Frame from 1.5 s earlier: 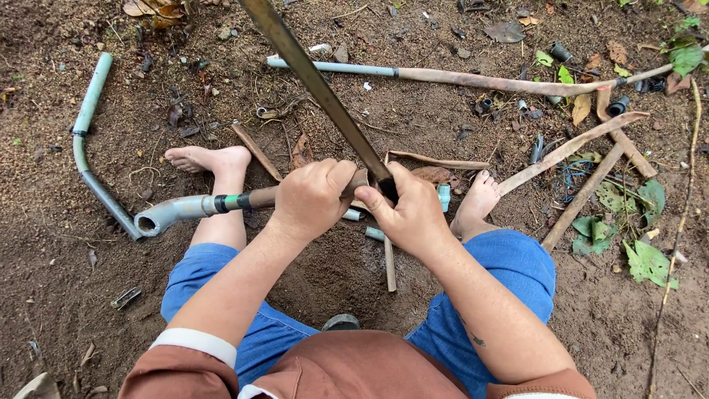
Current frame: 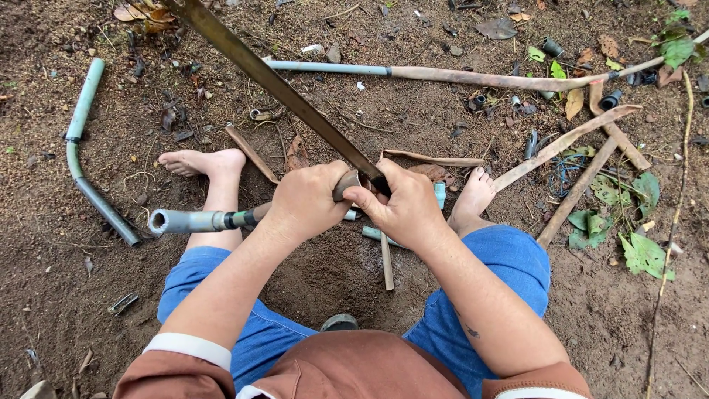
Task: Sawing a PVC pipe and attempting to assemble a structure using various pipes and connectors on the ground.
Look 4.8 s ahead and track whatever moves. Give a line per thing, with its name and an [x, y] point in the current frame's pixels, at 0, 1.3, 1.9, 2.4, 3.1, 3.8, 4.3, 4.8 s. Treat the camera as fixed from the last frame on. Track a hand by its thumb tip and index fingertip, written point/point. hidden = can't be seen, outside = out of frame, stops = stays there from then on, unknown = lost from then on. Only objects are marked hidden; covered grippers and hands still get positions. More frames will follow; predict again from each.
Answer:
hacksaw blade with black handle: [282, 91] [230, 141] [265, 97] [230, 133] [231, 114] [271, 101] [229, 108] [217, 159]
brown pipe with gray elbow: [253, 216] [299, 217] [274, 205] [307, 205] [300, 205] [270, 199] [288, 200] [311, 207]
left hand: [347, 197]/[334, 192] [354, 236]/[343, 225] [343, 204]/[347, 193] [358, 225]/[352, 220] [350, 229]/[347, 223] [345, 201]/[335, 196] [372, 214]/[349, 195] [351, 233]/[342, 228]
right hand: [346, 190]/[376, 191] [341, 215]/[375, 200] [350, 195]/[377, 201] [342, 220]/[380, 199] [338, 222]/[378, 199] [350, 198]/[379, 203] [340, 216]/[380, 197] [341, 231]/[382, 204]

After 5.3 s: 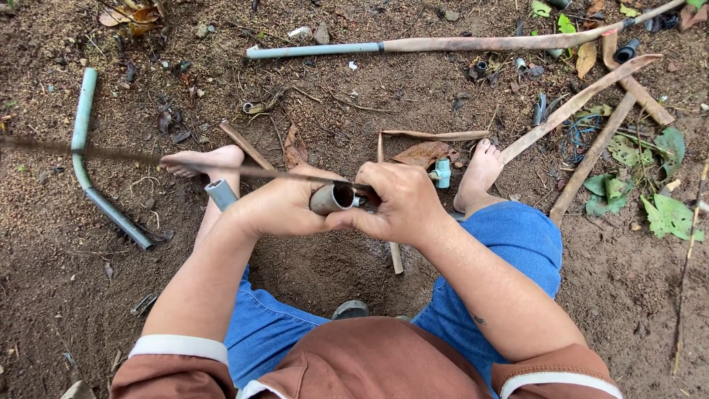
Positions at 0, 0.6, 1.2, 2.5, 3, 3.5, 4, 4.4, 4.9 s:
hacksaw blade with black handle: [194, 164] [208, 110] [280, 77] [274, 153] [249, 208] [362, 95] [494, 64] [516, 111] [485, 104]
brown pipe with gray elbow: [294, 202] [259, 192] [244, 176] [232, 203] [259, 247] [271, 238] [299, 231] [281, 177] [253, 207]
left hand: [337, 224]/[333, 223] [334, 189]/[320, 185] [329, 159]/[310, 160] [306, 185]/[297, 189] [300, 225]/[281, 190] [306, 186]/[324, 211] [314, 183]/[325, 183] [287, 183]/[286, 149] [245, 184]/[238, 169]
right hand: [327, 223]/[366, 197] [333, 186]/[364, 191] [337, 173]/[360, 180] [325, 184]/[332, 192] [317, 218]/[321, 216] [377, 163]/[387, 160] [482, 144]/[485, 142] [496, 133]/[503, 132] [471, 140]/[471, 133]

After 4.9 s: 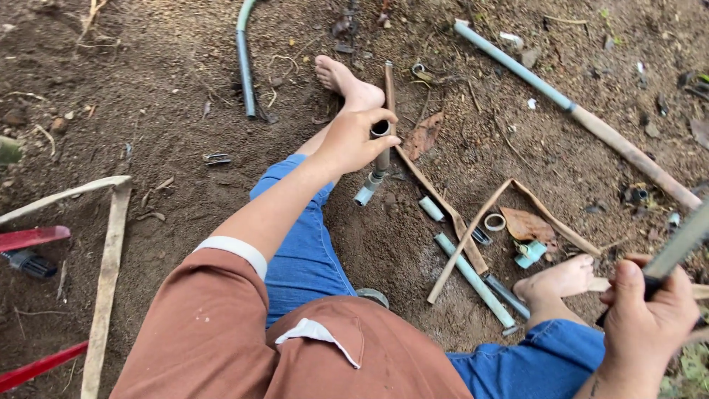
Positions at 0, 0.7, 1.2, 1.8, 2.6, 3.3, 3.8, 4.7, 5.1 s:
hacksaw blade with black handle: [678, 249] [684, 187] [633, 184] [589, 185] [514, 148] [507, 137] [518, 133] [538, 189] [544, 198]
brown pipe with gray elbow: [380, 164] [388, 173] [388, 178] [326, 174] [328, 196] [321, 190] [319, 193] [396, 146] [413, 165]
long blue and brown pipe assembly: [631, 153] [631, 153] [631, 153] [631, 153] [631, 153] [631, 153] [652, 152] [665, 181] [687, 199]
left hand: [392, 141]/[393, 121] [398, 175]/[394, 159] [400, 183]/[402, 168] [295, 133]/[293, 143] [327, 153]/[308, 153] [315, 151]/[308, 159] [315, 153]/[300, 159] [410, 125]/[409, 95] [448, 143]/[457, 114]
right hand: [629, 265]/[634, 259] [608, 258]/[615, 252] [596, 260]/[625, 238] [578, 271]/[609, 236] [510, 175]/[513, 172] [501, 158]/[498, 160] [506, 150]/[506, 157] [518, 222]/[505, 229] [519, 230]/[506, 237]

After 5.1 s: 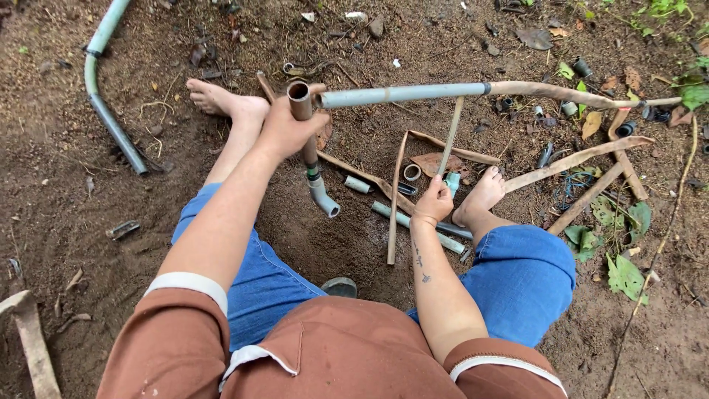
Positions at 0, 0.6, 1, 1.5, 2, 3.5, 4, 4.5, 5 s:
hacksaw blade with black handle: [451, 139] [408, 172] [418, 210] stops
brown pipe with gray elbow: [309, 155] [332, 163] [326, 187] [305, 173] [283, 175] [249, 92] [163, 79] [96, 113] hidden
long blue and brown pipe assembly: [543, 90] [557, 96] [597, 93] [641, 127] [642, 129] [534, 165] [494, 197] [448, 172] [430, 159]
left hand: [329, 122]/[326, 92] [357, 150]/[358, 135] [363, 178]/[349, 164] [348, 160]/[326, 145] [374, 160]/[361, 151] [275, 88]/[248, 50] [315, 145]/[309, 124] [276, 139]/[272, 123] [200, 117]/[192, 102]
right hand: [439, 175]/[432, 186] [423, 161]/[422, 175] [531, 85]/[516, 93] [521, 105]/[511, 107] [506, 111]/[499, 114] [479, 165]/[492, 162] [411, 179]/[431, 175] [429, 191]/[443, 160] [482, 198]/[489, 182]

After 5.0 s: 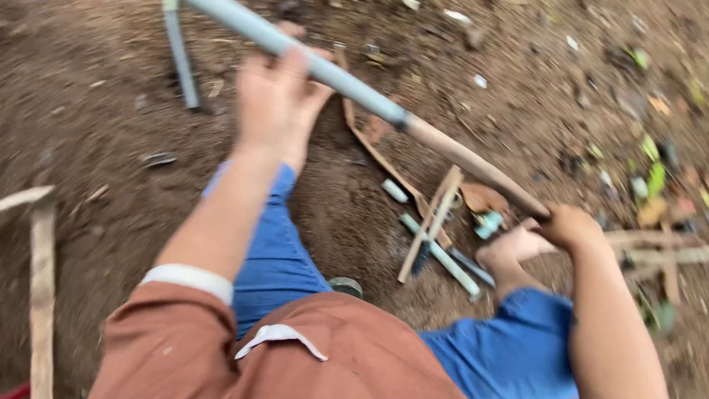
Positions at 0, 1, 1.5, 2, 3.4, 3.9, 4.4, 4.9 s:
long blue and brown pipe assembly: [487, 175] [649, 174] [694, 198] [586, 145] [491, 119] [543, 168] stops
L-shaped flat brown strip: [456, 170] [456, 170] [456, 170] [456, 170] [456, 170] [456, 170] [482, 168] [477, 167]
right hand: [530, 233]/[542, 220] [574, 182]/[592, 179] [548, 166]/[562, 160] [566, 184]/[579, 176] [474, 144]/[488, 124] [419, 259]/[439, 265] [436, 278]/[439, 280] [446, 279]/[451, 273]

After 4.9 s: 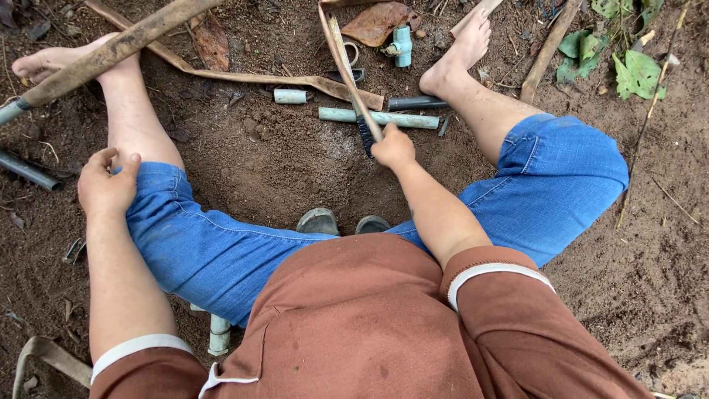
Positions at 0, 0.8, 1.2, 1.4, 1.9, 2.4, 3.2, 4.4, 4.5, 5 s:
hacksaw blade with black handle: [351, 89] [337, 75] [338, 78] [334, 48] outside outside outside outside outside [372, 119]
L-shaped flat brown strip: [323, 6] outside stops
short straight light green pipe: [379, 117] [379, 117] [379, 117] [379, 117] [379, 117] [384, 120] [360, 84] [164, 184] [154, 216] [141, 230]
left hand: [135, 161]/[115, 157] [174, 185]/[156, 167] [190, 175]/[148, 150] [204, 165]/[179, 143] [347, 132]/[346, 120] [372, 130]/[370, 123] [339, 118]/[327, 116] [171, 171]/[201, 169] [162, 191]/[192, 187] [162, 186]/[187, 176]
right hand: [380, 149]/[383, 138] [355, 141]/[368, 131] [359, 137]/[367, 125] [373, 93]/[383, 91] outside outside outside [520, 45]/[524, 32] [508, 69]/[510, 57] [395, 148]/[392, 145]

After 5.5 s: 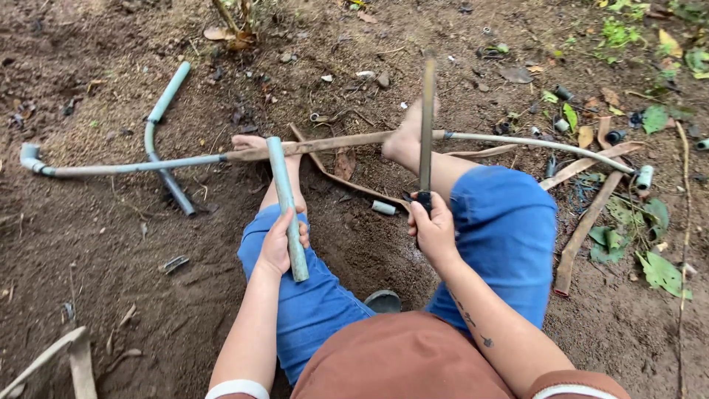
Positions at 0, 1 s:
hacksaw blade with black handle: [427, 133] [452, 164]
short straight light green pipe: [287, 208] [288, 184]
left hand: [289, 209]/[301, 210] [274, 183]/[298, 179]
right hand: [416, 205]/[413, 199] [443, 226]/[438, 220]

